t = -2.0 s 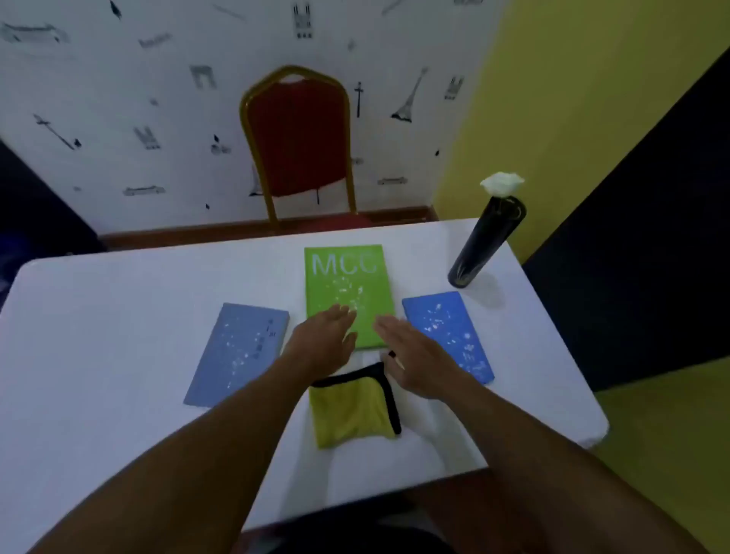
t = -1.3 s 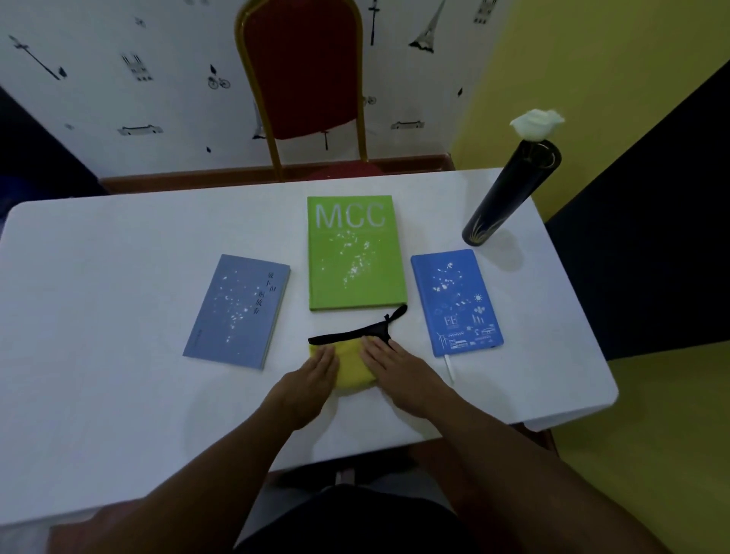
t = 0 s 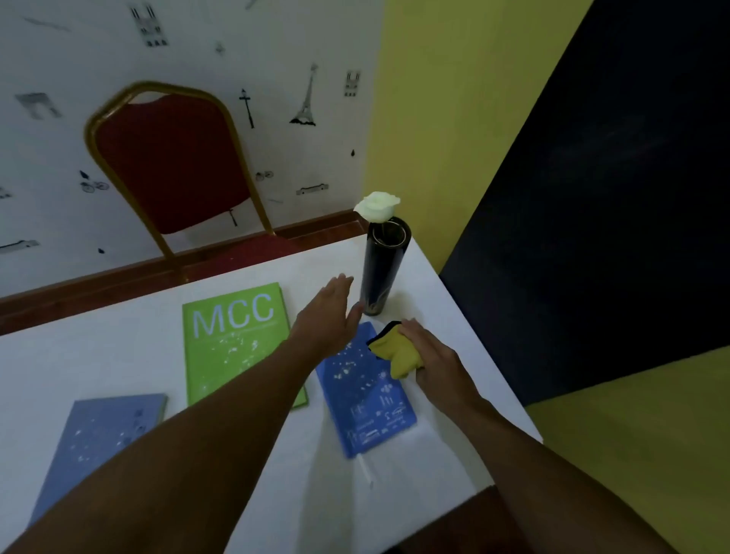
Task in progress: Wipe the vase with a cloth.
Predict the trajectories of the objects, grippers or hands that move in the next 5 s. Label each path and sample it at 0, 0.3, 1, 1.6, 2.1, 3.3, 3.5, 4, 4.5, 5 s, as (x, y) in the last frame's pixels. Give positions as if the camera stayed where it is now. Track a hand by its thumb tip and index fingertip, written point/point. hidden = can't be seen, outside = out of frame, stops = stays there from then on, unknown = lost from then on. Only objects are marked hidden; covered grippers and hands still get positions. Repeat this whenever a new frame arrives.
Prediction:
yellow cloth with black trim: (396, 348) (407, 336) (381, 266) (322, 311) (334, 298) (323, 368) (329, 366) (358, 287) (334, 398) (381, 332)
black vase with white rose: (382, 267) (384, 264) (352, 276) (303, 312) (307, 321) (314, 317) (324, 314) (330, 327) (331, 306) (325, 313)
left hand: (361, 300)/(348, 274) (404, 265)/(376, 232) (356, 236)/(340, 220) (312, 263)/(298, 246) (321, 267)/(319, 247) (312, 253)/(313, 245) (322, 254)/(316, 249) (347, 255)/(342, 254) (339, 245)/(335, 244) (336, 246)/(331, 244)
right hand: (414, 351)/(398, 323) (424, 351)/(419, 316) (391, 294)/(390, 233) (323, 327)/(340, 285) (330, 309)/(353, 268) (328, 382)/(345, 336) (333, 374)/(352, 329) (352, 303)/(378, 255) (353, 411)/(325, 372) (396, 345)/(397, 303)

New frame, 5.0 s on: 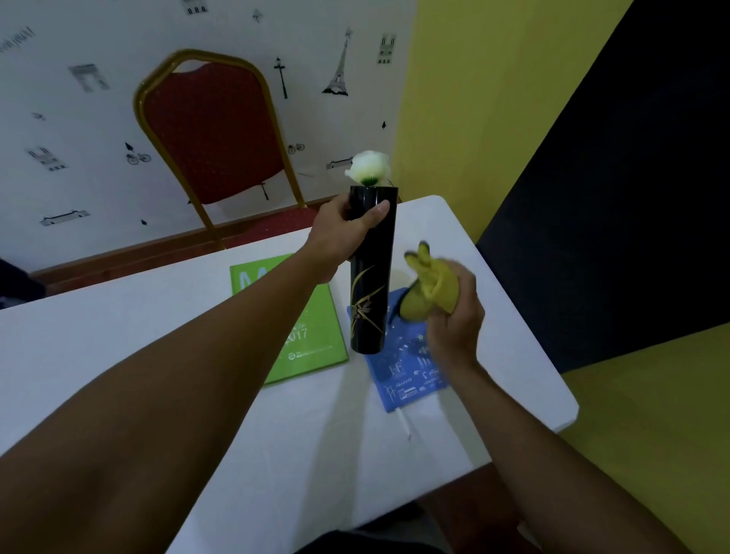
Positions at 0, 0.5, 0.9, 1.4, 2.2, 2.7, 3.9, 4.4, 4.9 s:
yellow cloth with black trim: (429, 287) (374, 275) (388, 323) (393, 274) (381, 316) (415, 235) (408, 283) (412, 275) (406, 297)
black vase with white rose: (371, 271) (370, 270) (365, 258) (370, 267) (370, 245) (385, 275) (382, 245) (380, 245) (390, 247)
left hand: (386, 203)/(379, 202) (378, 206)/(374, 204) (371, 190)/(366, 189) (376, 199)/(371, 198) (373, 181)/(369, 179) (392, 202)/(393, 200) (391, 190)/(383, 186) (384, 194)/(386, 192) (409, 189)/(389, 188)
right hand: (442, 302)/(444, 261) (367, 302)/(370, 274) (407, 337)/(396, 330) (393, 290)/(393, 269) (389, 340)/(375, 321) (418, 252)/(420, 224) (419, 300)/(403, 280) (407, 289)/(409, 265) (390, 301)/(411, 273)

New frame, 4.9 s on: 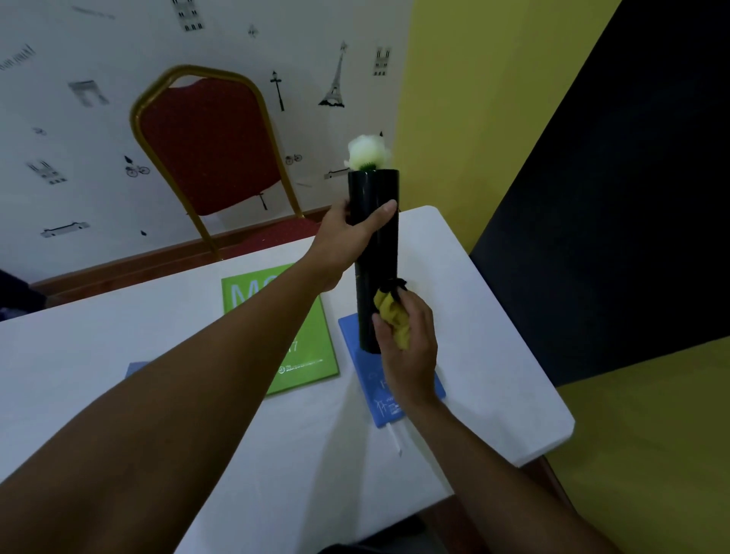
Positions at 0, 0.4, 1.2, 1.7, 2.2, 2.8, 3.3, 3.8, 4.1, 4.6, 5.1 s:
yellow cloth with black trim: (392, 311) (410, 217) (391, 311) (433, 250) (431, 316) (483, 246) (473, 322) (503, 342) (504, 352) (494, 351) (494, 350)
black vase with white rose: (375, 260) (375, 278) (386, 251) (395, 274) (417, 261) (448, 273) (470, 256) (493, 247) (503, 243) stops
left hand: (392, 203)/(375, 201) (386, 217)/(382, 215) (394, 195)/(387, 186) (401, 219)/(402, 213) (452, 220)/(419, 207) (455, 243)/(446, 219) (499, 240)/(465, 210) (509, 260)/(488, 225) (513, 265)/(500, 224) (507, 267)/(500, 228) (499, 269)/(487, 226)
right hand: (376, 316)/(397, 286) (410, 226)/(419, 203) (392, 324)/(378, 301) (424, 267)/(434, 242) (395, 334)/(437, 299) (481, 260)/(490, 236) (451, 330)/(482, 298) (499, 366)/(493, 340) (507, 383)/(495, 356) (484, 366)/(488, 348) (490, 364)/(491, 346)

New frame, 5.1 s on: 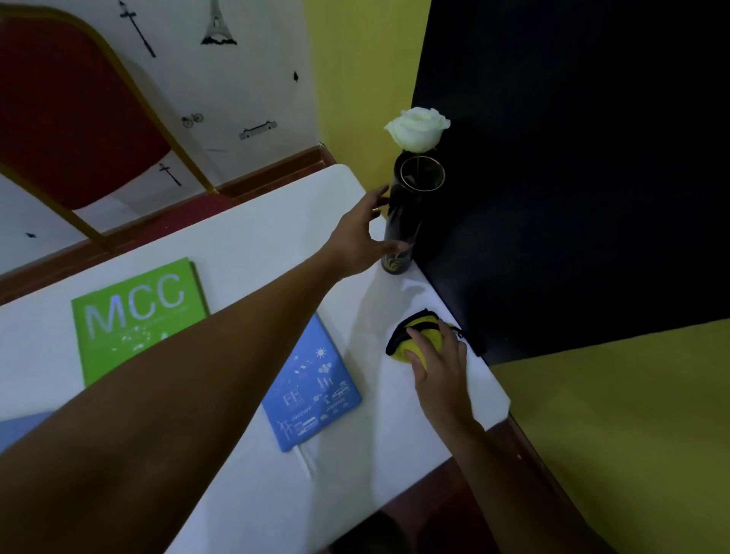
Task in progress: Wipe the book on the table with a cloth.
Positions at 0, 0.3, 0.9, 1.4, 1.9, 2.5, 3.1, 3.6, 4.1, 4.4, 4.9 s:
yellow cloth with black trim: (417, 337) (389, 338) (271, 315) (312, 402) (274, 342) (287, 338) (296, 324) (311, 392) (270, 338) (186, 356) (136, 323)
left hand: (404, 246)/(387, 190) (320, 301)/(310, 272) (299, 440)/(257, 392) (297, 440)/(260, 398) (298, 439)/(259, 396) (295, 441)/(259, 395) (291, 443)/(256, 396) (289, 443)/(257, 395) (229, 440)/(226, 408) (121, 438)/(92, 418) (123, 440)/(81, 422)
right hand: (414, 354)/(413, 333) (390, 349)/(397, 321) (263, 330)/(261, 309) (320, 426)/(300, 412) (280, 363)/(256, 348) (275, 368)/(264, 334) (297, 348)/(275, 332) (312, 420)/(289, 397) (277, 349)/(254, 327) (200, 371)/(182, 342) (128, 344)/(104, 330)

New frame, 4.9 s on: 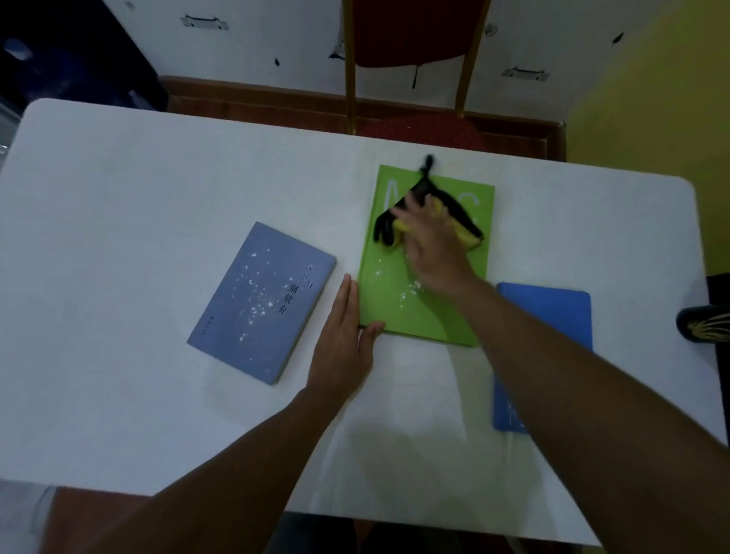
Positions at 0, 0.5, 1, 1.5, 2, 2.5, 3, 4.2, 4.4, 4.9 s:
yellow cloth with black trim: (429, 220) (468, 264) (433, 303) (419, 208) (356, 246) (269, 315) (271, 314) (276, 278) (261, 323) (332, 374)
left hand: (379, 318)/(351, 278) (373, 321)/(353, 279) (371, 324)/(352, 280) (373, 322)/(353, 280) (279, 317)/(265, 280) (240, 363)/(201, 316) (235, 362)/(198, 314) (203, 365)/(200, 316) (209, 371)/(200, 316) (324, 397)/(325, 374)
right hand: (412, 235)/(397, 208) (458, 284)/(438, 261) (429, 333)/(404, 311) (404, 233)/(386, 205) (367, 265)/(356, 229) (271, 347)/(246, 334) (277, 347)/(244, 332) (260, 313)/(241, 287) (269, 356)/(236, 340) (341, 384)/(341, 369)

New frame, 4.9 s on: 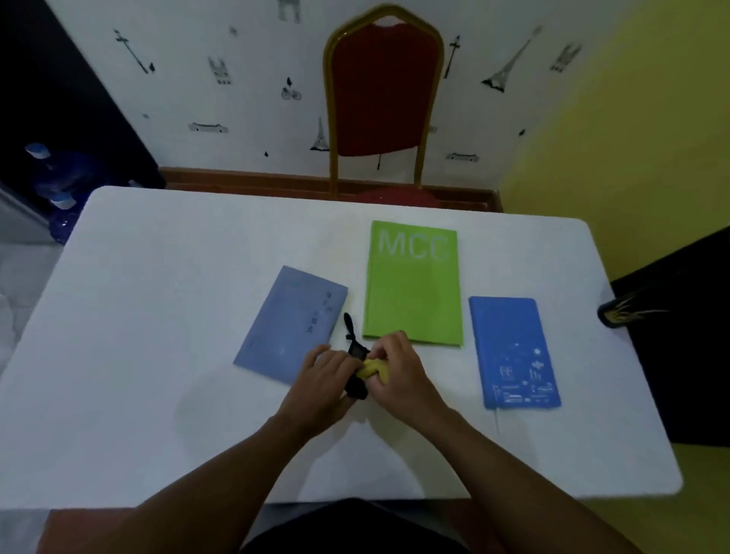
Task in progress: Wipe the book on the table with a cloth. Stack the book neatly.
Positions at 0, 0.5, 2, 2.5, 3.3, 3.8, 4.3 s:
yellow cloth with black trim: (365, 369) (429, 381) (422, 414) stops
bright blue notebook: (513, 352) (513, 352) (519, 351) (519, 341) (428, 287) (423, 281) (425, 281)
left hand: (361, 388)/(359, 371) (419, 381)/(408, 379) (513, 371)/(495, 342) (492, 358)/(476, 338) (398, 298)/(396, 291) (387, 296)/(381, 280) (334, 319)/(331, 302)
right hand: (373, 375)/(374, 361) (450, 390)/(434, 365) (535, 357)/(557, 346) (548, 333)/(547, 327) (438, 296)/(444, 289) (433, 293)/(443, 285) (366, 331)/(358, 318)

